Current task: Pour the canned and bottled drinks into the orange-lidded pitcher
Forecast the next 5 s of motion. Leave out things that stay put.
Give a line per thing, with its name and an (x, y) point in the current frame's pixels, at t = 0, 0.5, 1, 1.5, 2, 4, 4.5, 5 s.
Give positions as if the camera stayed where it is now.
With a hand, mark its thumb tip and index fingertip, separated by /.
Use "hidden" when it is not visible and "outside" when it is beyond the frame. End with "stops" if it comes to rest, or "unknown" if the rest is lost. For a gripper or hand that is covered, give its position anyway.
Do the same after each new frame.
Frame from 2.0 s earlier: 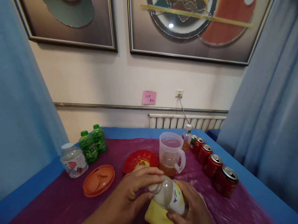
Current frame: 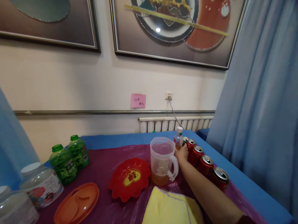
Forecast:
slim clear bottle with red label and green neck tag: (179, 141) (178, 142) (201, 183) (210, 203) (212, 202) (174, 137) (163, 133) (176, 131)
small white bottle cap: (180, 129) (180, 130) (194, 152) (208, 179) (202, 173) hidden hidden hidden
right hand: (174, 147)/(184, 144) (173, 144)/(179, 145) (195, 187)/(195, 169) (203, 217)/(192, 186) (201, 216)/(193, 186) (184, 132)/(173, 131) (171, 134)/(162, 135) (178, 138)/(180, 129)

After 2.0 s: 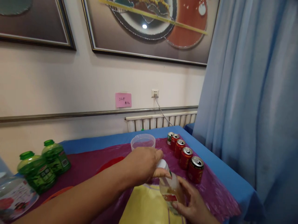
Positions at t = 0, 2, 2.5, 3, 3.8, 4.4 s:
slim clear bottle with red label and green neck tag: (171, 190) (154, 135) (143, 131) (157, 129) (170, 157) (155, 180)
small white bottle cap: (162, 166) hidden hidden hidden (146, 145) (126, 169)
right hand: (172, 205)/(170, 179) (162, 129)/(152, 129) (149, 133)/(140, 134) (157, 136)/(160, 126) (170, 164)/(173, 150) (159, 192)/(163, 169)

